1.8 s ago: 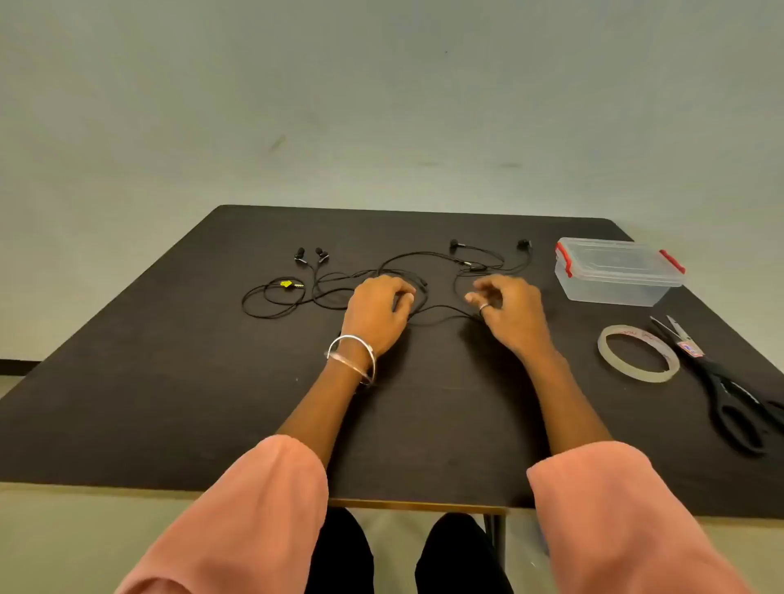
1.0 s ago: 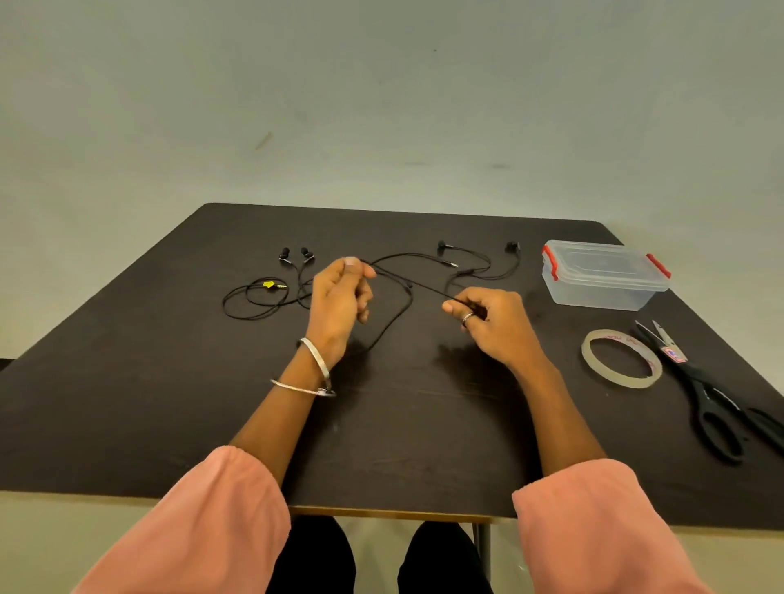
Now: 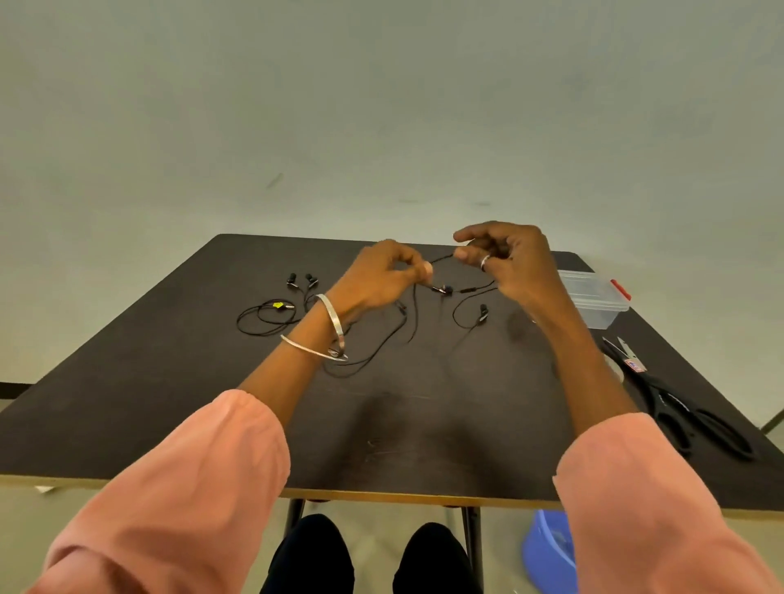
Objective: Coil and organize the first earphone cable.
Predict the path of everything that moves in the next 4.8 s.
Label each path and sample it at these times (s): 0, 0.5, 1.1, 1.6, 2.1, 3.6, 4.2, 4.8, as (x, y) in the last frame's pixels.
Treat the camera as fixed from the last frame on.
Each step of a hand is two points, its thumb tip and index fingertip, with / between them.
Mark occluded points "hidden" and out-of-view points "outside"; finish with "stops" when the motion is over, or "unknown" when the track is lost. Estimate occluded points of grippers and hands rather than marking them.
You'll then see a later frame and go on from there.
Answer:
black wired earphones: (435, 263) (398, 189) (414, 232) (439, 243) (413, 312) (479, 287) (456, 304) (463, 340)
left hand: (429, 269)/(429, 281) (347, 165)/(360, 184) (403, 204)/(403, 220) (374, 261)/(375, 274) (390, 256)/(391, 270) (378, 242)/(380, 266) (392, 239)/(392, 263) (394, 271)/(399, 297)
right hand: (457, 253)/(456, 237) (495, 249)/(485, 239) (452, 273)/(449, 227) (515, 222)/(503, 225) (396, 291)/(400, 262) (533, 257)/(526, 252) (447, 240)/(430, 243) (416, 298)/(423, 243)

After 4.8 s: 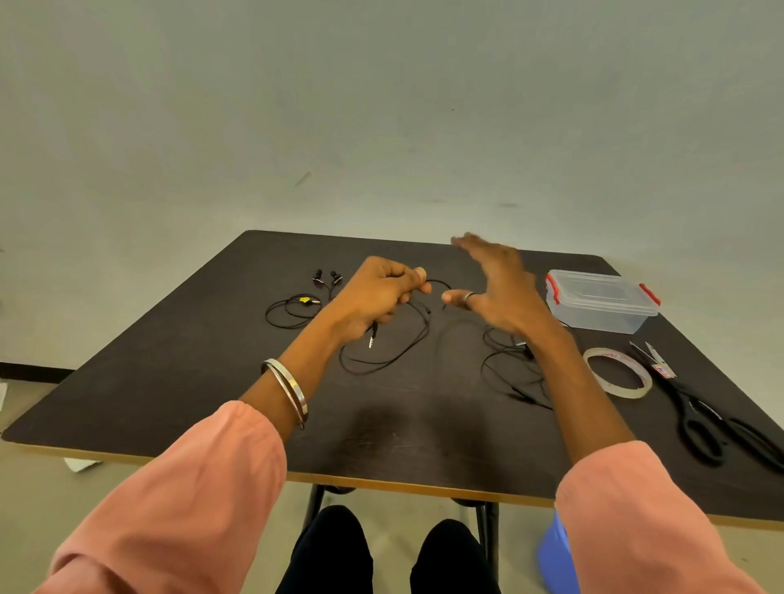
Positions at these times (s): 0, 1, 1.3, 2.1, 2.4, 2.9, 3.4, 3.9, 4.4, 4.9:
black wired earphones: (490, 337) (510, 341) (510, 343) (493, 340) (491, 336) (499, 344) (492, 338) (493, 330) (492, 330) (489, 348)
left hand: (423, 267)/(427, 293) (398, 296)/(409, 283) (395, 301)/(391, 282) (431, 336)/(443, 304) (441, 340)/(459, 312) (393, 294)/(403, 274) (402, 314)/(401, 285) (407, 307)/(405, 275) (409, 322)/(409, 282) (428, 346)/(459, 318)
right hand: (443, 294)/(451, 241) (420, 321)/(414, 312) (416, 331)/(412, 331) (481, 263)/(465, 285) (476, 267)/(466, 292) (415, 324)/(419, 330) (417, 335)/(406, 330) (417, 338)/(426, 349) (417, 339)/(420, 346) (442, 299)/(447, 298)

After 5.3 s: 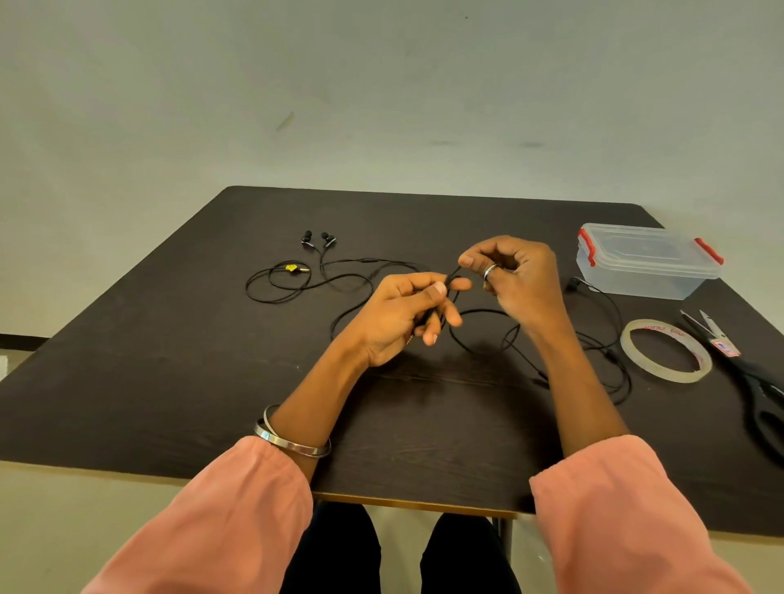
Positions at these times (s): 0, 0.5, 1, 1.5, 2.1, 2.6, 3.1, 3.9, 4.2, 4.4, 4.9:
black wired earphones: (512, 328) (511, 316) (489, 317) (492, 298) (436, 303) (444, 302) (458, 287) (411, 284) (390, 285) (386, 286) (442, 292)
left hand: (439, 285)/(464, 287) (396, 260)/(410, 241) (401, 272)/(416, 257) (438, 289)/(465, 284) (374, 254)/(390, 238) (411, 280)/(428, 280) (441, 290)/(465, 290) (378, 251)/(391, 242) (346, 242)/(356, 233) (359, 246)/(369, 239) (432, 287)/(454, 287)
right hand: (464, 254)/(464, 257) (427, 304)/(414, 305) (424, 292)/(423, 299) (487, 238)/(478, 234) (413, 309)/(407, 309) (431, 277)/(427, 270) (481, 241)/(478, 233) (411, 310)/(403, 290) (415, 308)/(411, 309) (407, 308)/(406, 315) (449, 259)/(449, 241)

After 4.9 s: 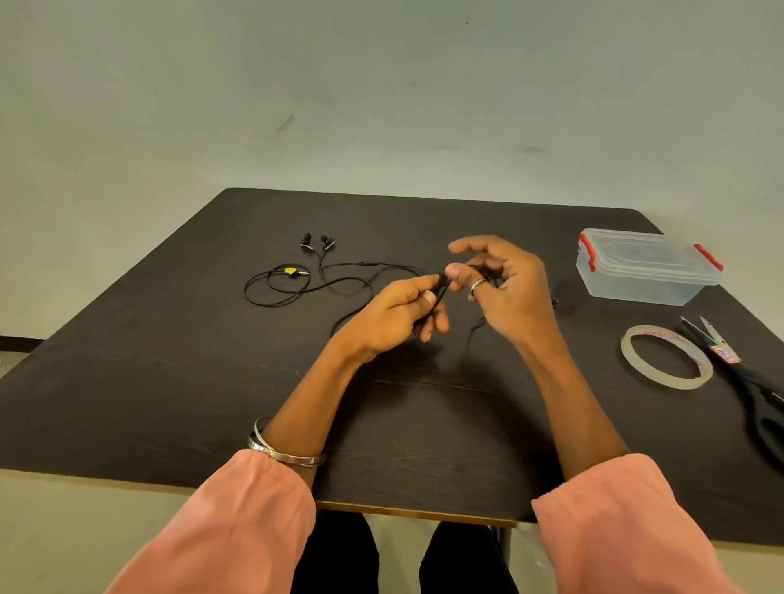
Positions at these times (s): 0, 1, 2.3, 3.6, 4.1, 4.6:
black wired earphones: (443, 296) (411, 262) (414, 273) (383, 272) (414, 293) (446, 307)
left hand: (432, 291)/(455, 292) (383, 256)/(406, 268) (390, 259)/(402, 267) (368, 243)/(381, 229) (411, 274)/(426, 272) (439, 289)/(454, 311)
right hand: (451, 263)/(451, 245) (493, 289)/(481, 229) (477, 262)/(464, 254) (410, 318)/(404, 317) (427, 292)/(423, 291) (455, 276)/(445, 266)

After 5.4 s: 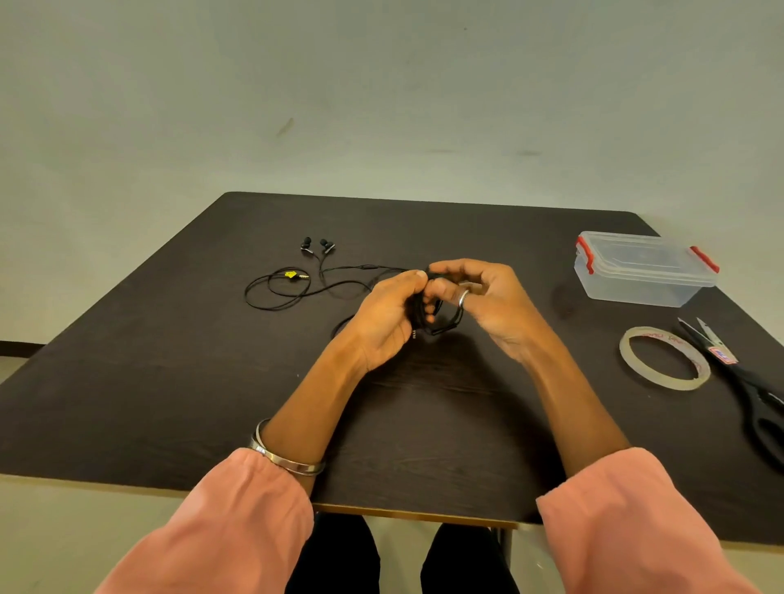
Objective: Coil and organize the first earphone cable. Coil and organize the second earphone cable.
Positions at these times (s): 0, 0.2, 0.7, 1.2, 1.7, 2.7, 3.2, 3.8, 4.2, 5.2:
black wired earphones: (436, 307) (436, 305) (443, 311) (440, 303) (440, 302) (442, 297) (439, 309) (536, 328) (531, 345) (521, 349)
black earphones with yellow tag: (328, 287) (328, 287) (328, 287) (328, 287) (328, 287) (328, 287) (328, 287) (328, 287) (328, 287) (348, 285)
left hand: (423, 277)/(439, 286) (424, 276)/(439, 296) (425, 288)/(428, 308) (423, 276)/(426, 294) (418, 276)/(428, 293) (424, 276)/(430, 283) (420, 277)/(432, 297) (499, 299)/(503, 320) (507, 318)/(492, 323) (412, 332)/(402, 319)
right hand: (438, 280)/(430, 271) (435, 294)/(432, 264) (454, 303)/(442, 294) (439, 288)/(432, 270) (444, 285)/(435, 274) (458, 265)/(446, 268) (456, 323)/(456, 285) (543, 315)/(538, 304) (532, 318)/(529, 315) (436, 311)/(421, 292)

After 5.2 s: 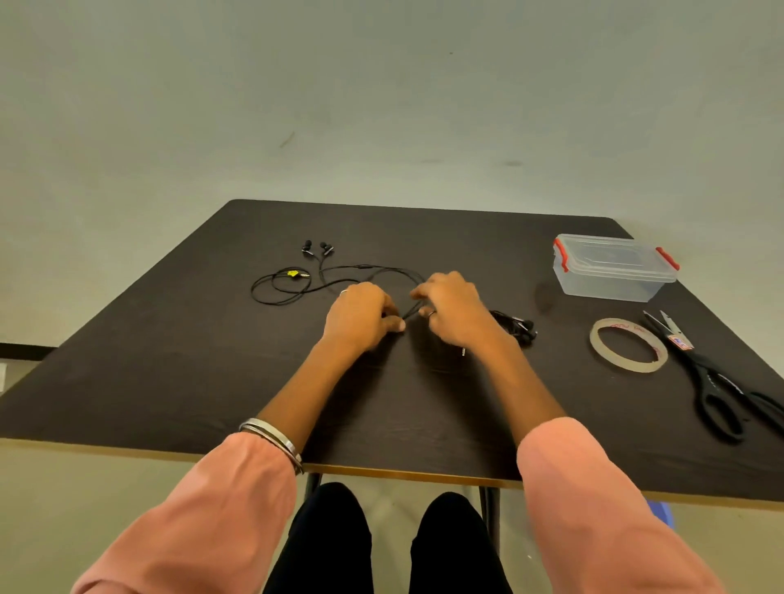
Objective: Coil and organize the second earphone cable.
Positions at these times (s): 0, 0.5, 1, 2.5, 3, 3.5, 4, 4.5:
black earphones with yellow tag: (345, 283) (345, 277) (334, 256) (322, 181) (362, 218) (352, 210) (371, 235) (388, 228)
left hand: (403, 322)/(395, 312) (349, 286)/(358, 282) (237, 219)/(251, 213) (231, 125)/(226, 107) (330, 175)/(336, 164) (290, 176)/(284, 165) (330, 226)/(335, 248) (349, 223)/(355, 249)
right hand: (424, 303)/(411, 287) (408, 292)/(407, 286) (399, 283)/(392, 275) (437, 217)/(440, 208) (353, 217)/(357, 179) (403, 216)/(394, 228) (445, 216)/(439, 209) (410, 206)/(398, 210)

